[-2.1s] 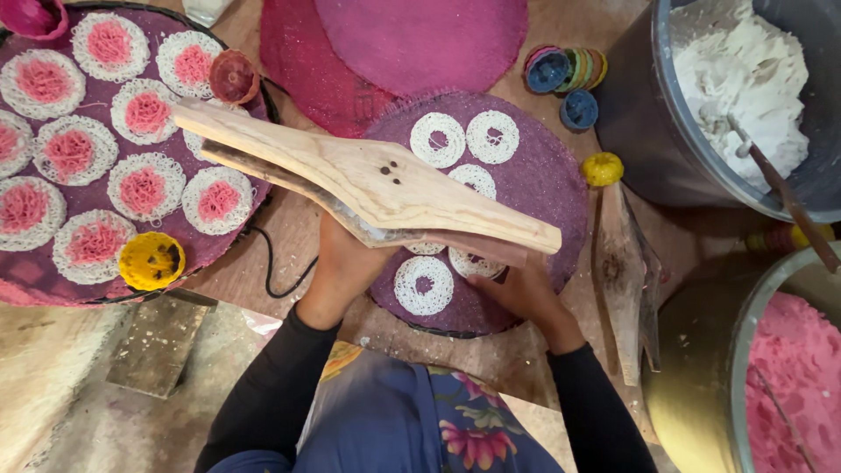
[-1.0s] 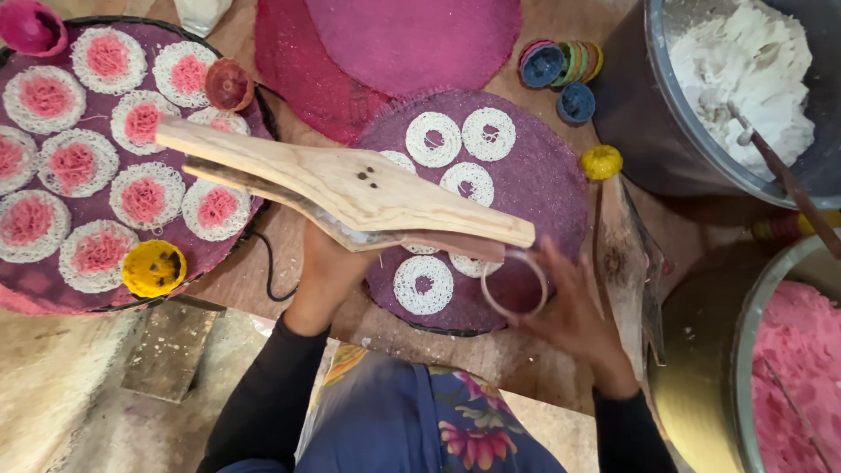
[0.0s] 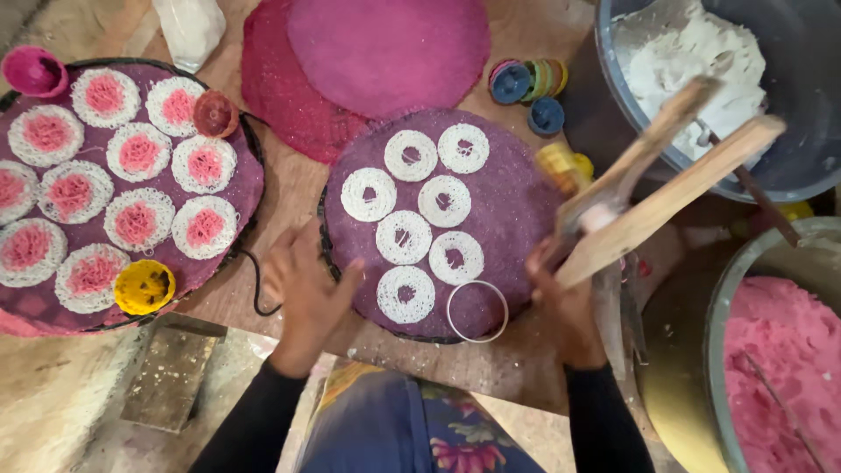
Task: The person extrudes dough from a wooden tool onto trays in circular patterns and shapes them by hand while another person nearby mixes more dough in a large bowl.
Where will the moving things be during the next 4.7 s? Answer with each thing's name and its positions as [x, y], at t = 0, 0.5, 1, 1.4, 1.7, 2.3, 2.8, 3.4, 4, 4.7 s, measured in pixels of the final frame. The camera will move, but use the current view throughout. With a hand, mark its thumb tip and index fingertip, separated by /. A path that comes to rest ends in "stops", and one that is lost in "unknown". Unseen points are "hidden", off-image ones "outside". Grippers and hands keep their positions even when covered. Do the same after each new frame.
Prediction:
pale wooden dough press with brass barrel: [618, 210] [606, 178] [585, 299] [569, 279] [475, 245] [371, 270] [501, 244] [491, 242] [460, 241] [513, 210]
thin white ring mold: [477, 311] [477, 311] [477, 311] [373, 292] [358, 291] [358, 291] [353, 294] [348, 284] [324, 276] [327, 286]
left hand: [368, 267]/[323, 227] [339, 257]/[314, 239] [368, 145]/[355, 130] [372, 327]/[364, 304] [325, 289]/[284, 223] [175, 184]/[252, 195] [332, 337]/[346, 317] [314, 321]/[323, 308] [301, 274]/[302, 234] [329, 329]/[322, 304]
right hand: [528, 266]/[537, 255] [539, 235]/[549, 222] [504, 353]/[511, 340] [502, 345]/[514, 333] [467, 340]/[477, 309] [455, 290]/[452, 304] [536, 302]/[486, 299] [517, 303]/[480, 275] [491, 293]/[461, 266] [547, 256]/[505, 253]

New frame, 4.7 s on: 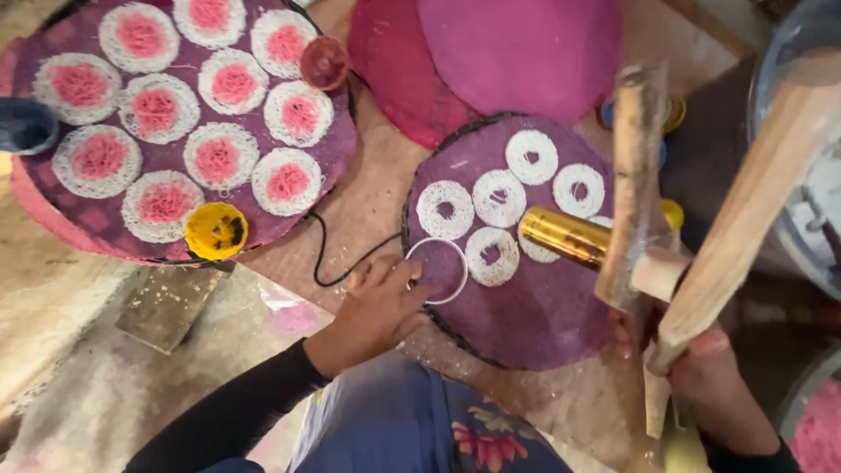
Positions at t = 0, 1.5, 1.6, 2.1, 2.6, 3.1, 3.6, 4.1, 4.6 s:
pale wooden dough press with brass barrel: [664, 263] [559, 326] [547, 325] [543, 324] [557, 321] [535, 331] [582, 333] [555, 284] [545, 271]
thin white ring mold: [435, 271] [496, 322] [496, 322] [496, 322] [496, 322] [496, 322] [496, 322] [496, 322] [503, 319]
left hand: [427, 313]/[429, 287] [468, 186]/[489, 241] [465, 188]/[476, 241] [458, 204]/[467, 243] [471, 207]/[472, 247] [442, 216]/[448, 254] [507, 244]/[571, 249] [563, 314]/[572, 268] [556, 301]/[561, 254]
right hand: [707, 327]/[623, 298] [598, 347]/[573, 389] [586, 343]/[568, 383] [583, 339]/[578, 391] [584, 343]/[615, 388] [566, 350]/[594, 398] [625, 369]/[625, 405] [498, 344]/[499, 317] [503, 358]/[502, 330]

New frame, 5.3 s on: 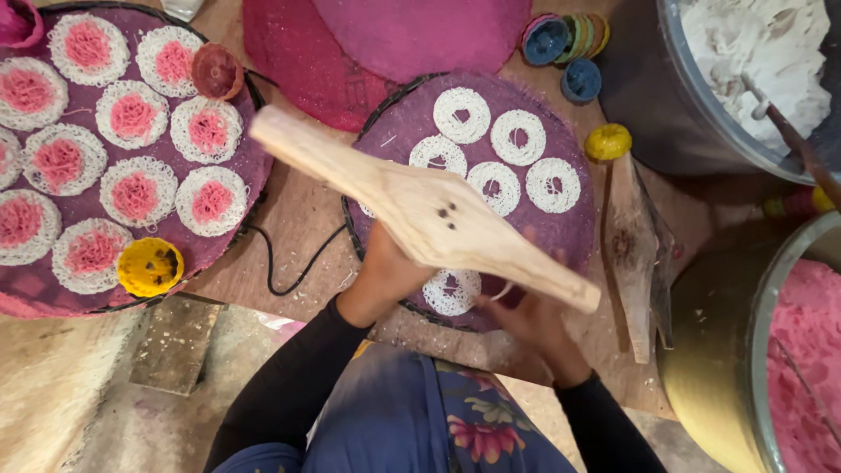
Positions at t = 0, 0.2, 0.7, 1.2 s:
pale wooden dough press with brass barrel: [431, 217] [406, 205] [467, 272] [542, 295]
thin white ring mold: [486, 273] [503, 260] hidden hidden
left hand: [459, 248]/[442, 199] [450, 234]/[426, 190] [498, 293]/[516, 259] [434, 296]/[447, 264]
right hand: [473, 301]/[499, 249] [492, 279]/[532, 231] [663, 165]/[628, 215] [565, 241]/[636, 183]

